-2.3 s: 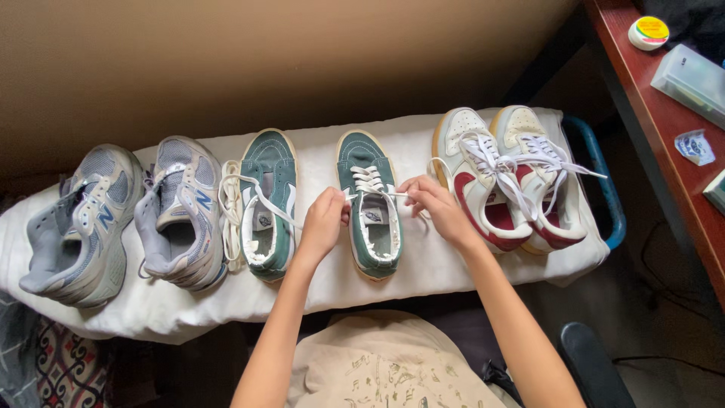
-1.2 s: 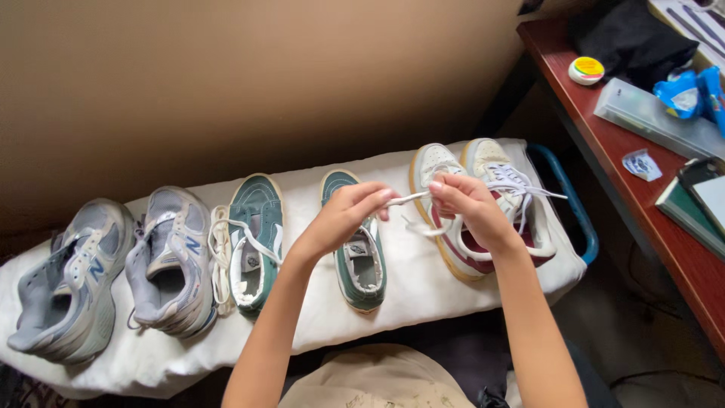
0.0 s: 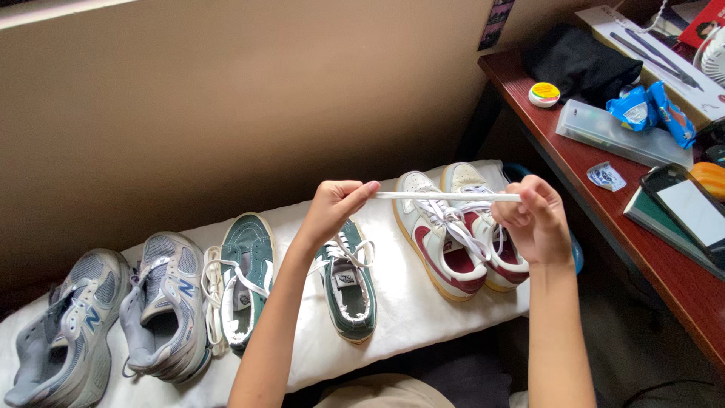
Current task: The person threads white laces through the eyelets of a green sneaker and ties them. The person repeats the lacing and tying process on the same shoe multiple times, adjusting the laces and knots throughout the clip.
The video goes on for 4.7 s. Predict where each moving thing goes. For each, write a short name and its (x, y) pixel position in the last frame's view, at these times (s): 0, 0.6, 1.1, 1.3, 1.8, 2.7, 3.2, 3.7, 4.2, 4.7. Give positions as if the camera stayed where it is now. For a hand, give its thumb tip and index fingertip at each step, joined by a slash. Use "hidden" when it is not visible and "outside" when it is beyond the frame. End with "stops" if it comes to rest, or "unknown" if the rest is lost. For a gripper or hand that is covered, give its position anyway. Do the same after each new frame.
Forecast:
white shoelace: (436, 197) (406, 239) (358, 246) (352, 246) (349, 242) (326, 237) (328, 237) (320, 243) (309, 253) (326, 240)
green sneaker: (347, 279) (339, 275) (340, 268) (336, 267) (335, 257) stops
left hand: (374, 187)/(366, 210) (352, 254)/(331, 254) (344, 266)/(329, 268) (334, 261)/(324, 268) (318, 263)/(326, 260) (316, 260)/(324, 254) (313, 256)/(324, 254) (297, 265)/(297, 269) (240, 283)/(230, 282) (320, 248)/(314, 258)
right hand: (524, 190)/(528, 211) (484, 174)/(479, 181) (367, 226)/(362, 222) (366, 227)/(363, 225) (374, 217)/(372, 214) (333, 246)/(336, 241) (332, 250)/(335, 248) (332, 251)/(338, 246) (334, 247)/(339, 245) (331, 240)/(340, 248)

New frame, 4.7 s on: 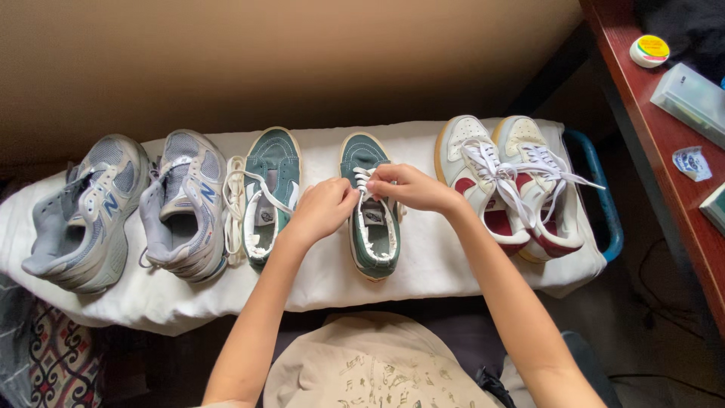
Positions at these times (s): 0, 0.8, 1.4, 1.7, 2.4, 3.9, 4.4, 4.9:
white shoelace: (362, 185) (348, 199) (360, 188) (358, 189) (334, 199) (366, 182) stops
left hand: (355, 191)/(345, 200) (302, 196)/(296, 210) (352, 199)/(348, 197) (345, 198)/(342, 201) (258, 195)/(260, 202) (348, 190)/(345, 198) (353, 196)/(347, 204) (327, 191)/(333, 203)
right hand: (370, 186)/(376, 196) (366, 182)/(375, 196) (361, 179)/(378, 194) (368, 180)/(384, 196) (368, 192)/(379, 200) (394, 177)/(385, 178) (392, 183)/(382, 180) (389, 172)/(382, 174)

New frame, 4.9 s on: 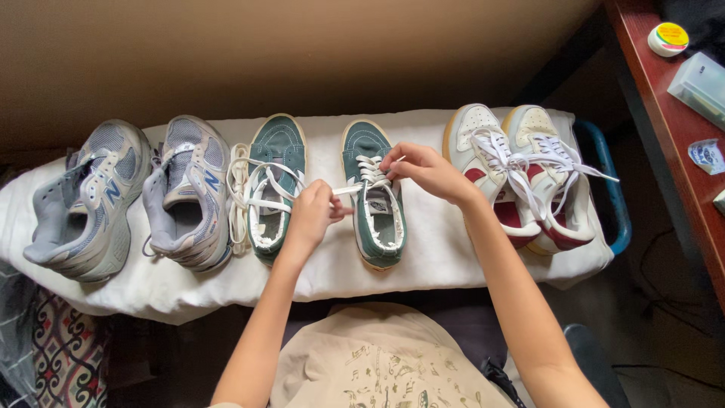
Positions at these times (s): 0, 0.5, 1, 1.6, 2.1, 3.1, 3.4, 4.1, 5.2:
white shoelace: (365, 181) (361, 175) (364, 176) (362, 181) (368, 177) (375, 177) (374, 179) (361, 200) (355, 156)
green sneaker: (374, 195) (368, 195) (369, 193) (370, 191) (370, 190) (377, 190) (377, 192) (385, 245) (385, 245)
left hand: (330, 187)/(335, 198) (355, 192)/(354, 185) (358, 194)/(355, 189) (333, 190)/(343, 202) (349, 185)/(347, 202) (361, 195)/(355, 184) (352, 186)/(350, 183) (357, 167)/(347, 184) (324, 164)/(316, 181)
right hand: (392, 167)/(386, 169) (371, 193)/(370, 187) (384, 181)/(388, 184) (387, 191)/(380, 156) (387, 192)/(402, 199) (395, 198)/(401, 193) (391, 194)/(404, 194) (367, 180)/(361, 186) (388, 134)/(389, 151)

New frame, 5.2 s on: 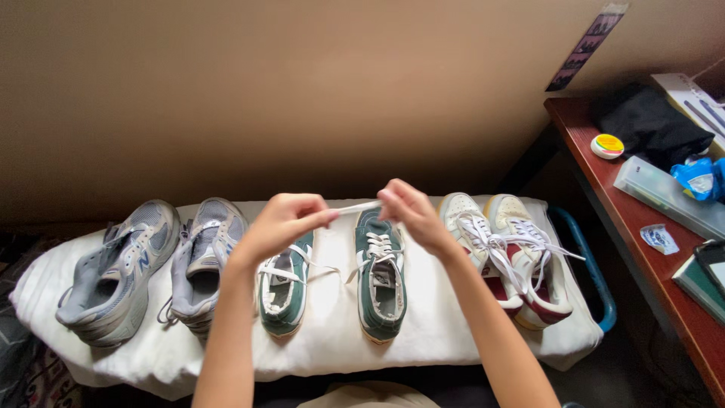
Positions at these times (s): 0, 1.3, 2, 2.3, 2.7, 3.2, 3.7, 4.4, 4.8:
white shoelace: (358, 209) (361, 206) (337, 220) (362, 221) (386, 235) (393, 235) (393, 233) (387, 236) (380, 229)
green sneaker: (381, 272) (381, 272) (381, 272) (381, 272) (384, 238) (389, 235) (390, 235) (390, 236) (384, 239)
left hand: (332, 214)/(325, 228) (324, 194)/(318, 212) (260, 168)/(254, 184) (325, 193)/(322, 185) (386, 234)/(380, 227) (388, 242)/(386, 229) (395, 242)/(393, 229) (380, 258)/(366, 251) (374, 255)/(367, 244)
right hand: (385, 192)/(386, 206) (389, 199)/(391, 210) (419, 215)/(414, 219) (406, 235)/(408, 235) (393, 254)/(399, 251) (408, 251)/(402, 250) (412, 248)/(402, 247) (449, 235)/(448, 231) (409, 247)/(403, 219)

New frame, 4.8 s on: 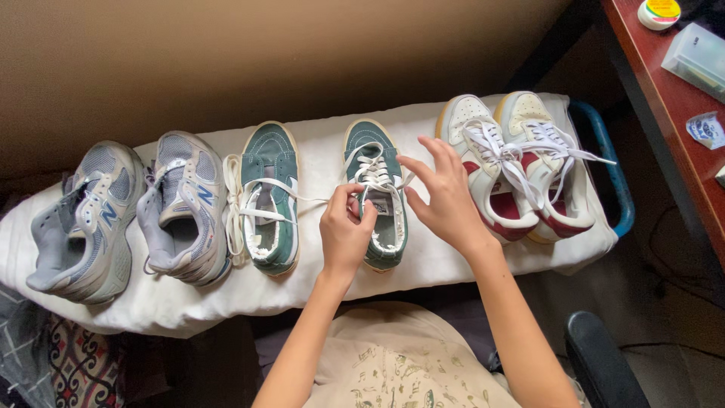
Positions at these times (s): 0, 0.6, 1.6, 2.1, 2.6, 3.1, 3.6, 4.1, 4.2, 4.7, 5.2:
white shoelace: (374, 175) (375, 176) (377, 177) (378, 182) (377, 180) (394, 186) (382, 178) (391, 183) (388, 181) (382, 181) (378, 182)
left hand: (370, 203)/(361, 191) (366, 204)/(360, 193) (366, 204)/(359, 194) (365, 203)/(358, 194) (367, 206)/(360, 182) (377, 191)/(377, 186) (356, 156)/(361, 173) (383, 179)/(379, 184) (381, 182)/(375, 184) (370, 161)/(369, 174) (376, 200)/(354, 197)
right hand: (409, 192)/(400, 160) (431, 181)/(435, 178) (435, 181)/(439, 185) (444, 179)/(441, 163) (408, 187)/(412, 185) (407, 194)/(412, 203) (398, 194)/(398, 184) (433, 181)/(428, 190) (423, 193)/(418, 187) (402, 184)/(396, 187) (411, 182)/(405, 190)

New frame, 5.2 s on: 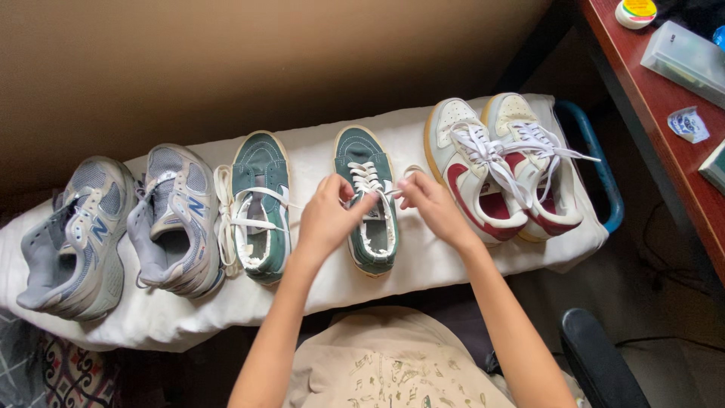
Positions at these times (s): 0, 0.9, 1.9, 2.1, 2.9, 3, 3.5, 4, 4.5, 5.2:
white shoelace: (369, 184) (365, 181) (382, 189) (416, 176) (417, 176) (440, 173) (465, 167) (425, 229) (366, 188) (362, 185)
green sneaker: (366, 201) (365, 199) (372, 256) (372, 256) (372, 256) (372, 256) (372, 256) (372, 256) (358, 205) (363, 203)
left hand: (368, 202)/(346, 200) (348, 194)/(345, 181) (350, 180)/(346, 174) (407, 168)/(416, 181) (406, 156)/(409, 151) (431, 164)/(424, 175) (416, 171)/(415, 170) (363, 194)/(358, 192) (351, 205)/(345, 204) (341, 209)/(349, 202)
right hand: (401, 183)/(397, 191) (388, 196)/(388, 181) (413, 182)/(423, 198) (425, 167)/(431, 188) (442, 173)/(442, 190) (438, 170)/(438, 185) (574, 135)/(562, 157) (467, 142)/(461, 148) (384, 189)/(382, 181) (367, 200)/(373, 197)

